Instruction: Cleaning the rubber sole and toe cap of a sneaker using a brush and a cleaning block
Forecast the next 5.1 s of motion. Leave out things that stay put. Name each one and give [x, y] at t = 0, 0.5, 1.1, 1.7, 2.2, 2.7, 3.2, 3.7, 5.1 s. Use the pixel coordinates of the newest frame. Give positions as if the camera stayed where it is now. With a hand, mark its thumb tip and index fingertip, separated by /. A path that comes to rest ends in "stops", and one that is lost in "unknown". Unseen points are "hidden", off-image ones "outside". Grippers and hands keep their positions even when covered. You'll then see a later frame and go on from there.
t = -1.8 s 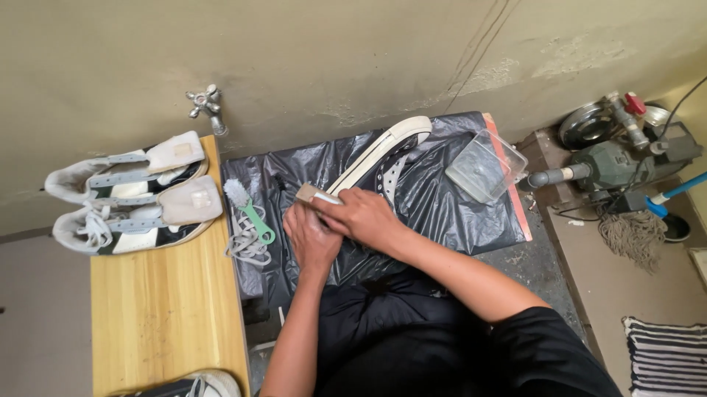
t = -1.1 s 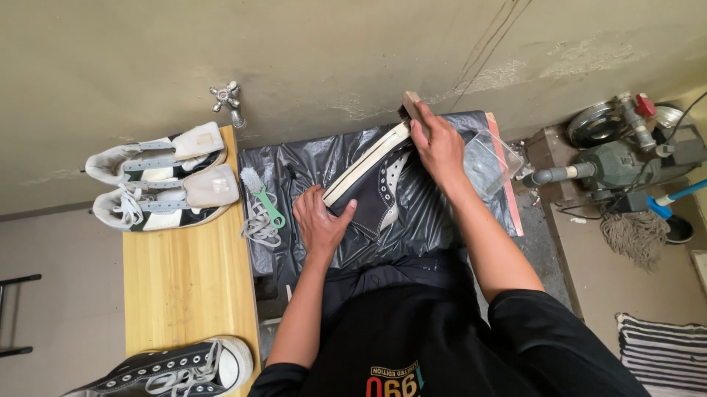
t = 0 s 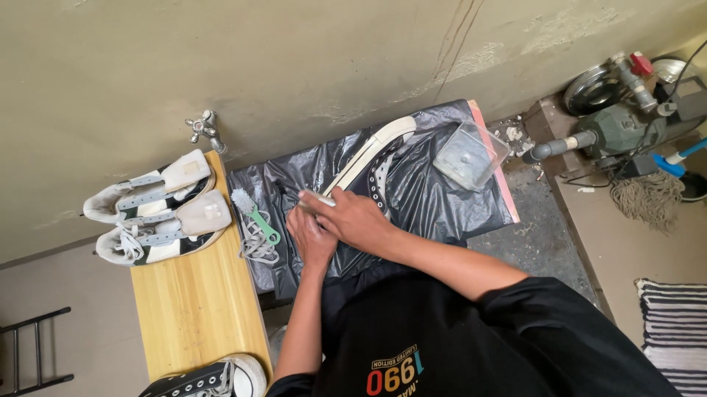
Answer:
wooden scrub brush: [316, 202] [372, 132] [354, 144] [356, 144] [403, 98] [399, 94] [307, 202] [385, 105] [346, 141]
black high-top sneaker without laces: [368, 174] [358, 185] [354, 190] [357, 186] [361, 181] [361, 184] [365, 173] [356, 186] [355, 186]
right hand: [320, 217]/[304, 194] [369, 147]/[361, 129] [353, 163]/[346, 137] [354, 160]/[343, 143] [405, 105]/[402, 87] [397, 109]/[404, 83] [311, 211]/[297, 205] [386, 115]/[382, 92] [344, 157]/[336, 144]

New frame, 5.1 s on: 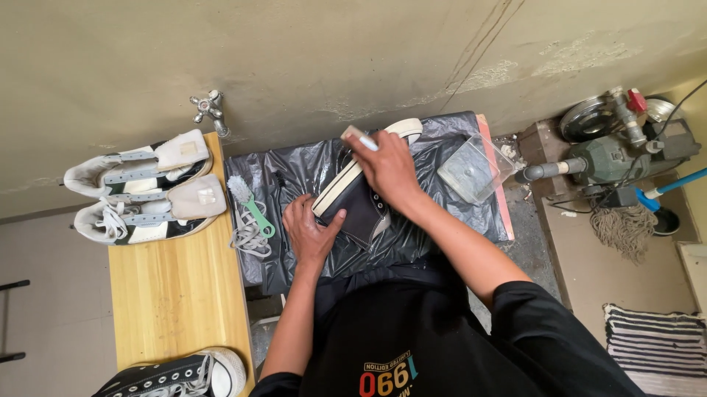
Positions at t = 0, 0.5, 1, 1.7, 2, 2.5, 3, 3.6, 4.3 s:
wooden scrub brush: [359, 140] [405, 103] [425, 98] [327, 179] [396, 120] [422, 106] [318, 202] [362, 154] [418, 106]
black high-top sneaker without laces: [360, 186] [360, 186] [360, 187] [368, 165] [361, 189] [363, 188] [368, 176] [358, 188] [361, 187]
right hand: [355, 156]/[349, 142] [405, 113]/[409, 91] [425, 107]/[430, 88] [336, 203]/[322, 183] [392, 137]/[390, 119] [422, 119]/[425, 98] [318, 217]/[309, 205] [364, 170]/[357, 158] [422, 118]/[424, 100]

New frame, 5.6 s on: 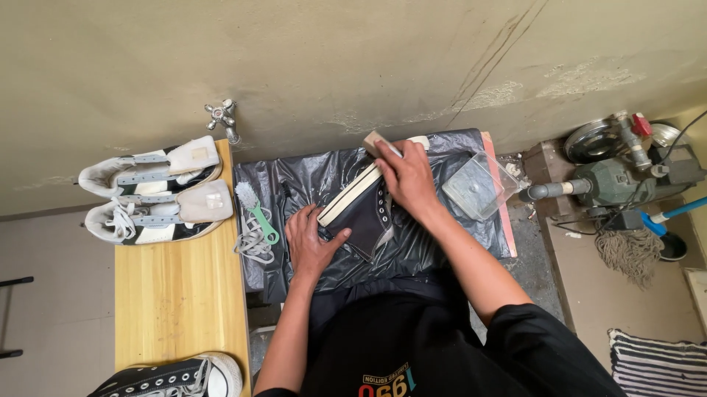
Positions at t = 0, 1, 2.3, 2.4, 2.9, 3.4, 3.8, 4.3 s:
wooden scrub brush: [380, 147] [417, 124] [425, 115] [436, 115] [309, 221] [346, 170] [411, 121] [433, 115]
right hand: [378, 162]/[377, 145] [418, 139]/[420, 120] [425, 128]/[426, 112] [435, 126]/[437, 112] [309, 233]/[302, 222] [345, 183]/[342, 173] [410, 134]/[413, 119] [434, 128]/[439, 111]

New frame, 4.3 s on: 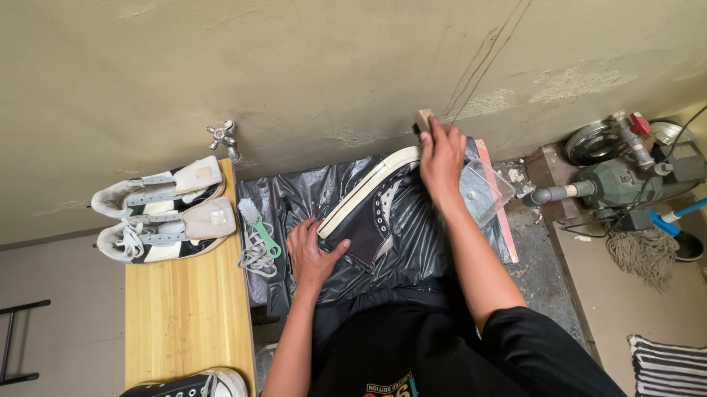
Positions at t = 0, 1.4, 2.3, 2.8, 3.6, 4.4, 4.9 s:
wooden scrub brush: [424, 124] [423, 123] [332, 201] [400, 136] [347, 186] [399, 139] [426, 124]
black high-top sneaker without laces: [367, 207] [365, 207] [375, 186] [366, 207] stops
right hand: [425, 136]/[430, 119] [426, 136]/[426, 120] [333, 213]/[324, 205] [404, 148]/[405, 131] [344, 203]/[337, 188] [403, 153]/[402, 136] [430, 137]/[432, 118]

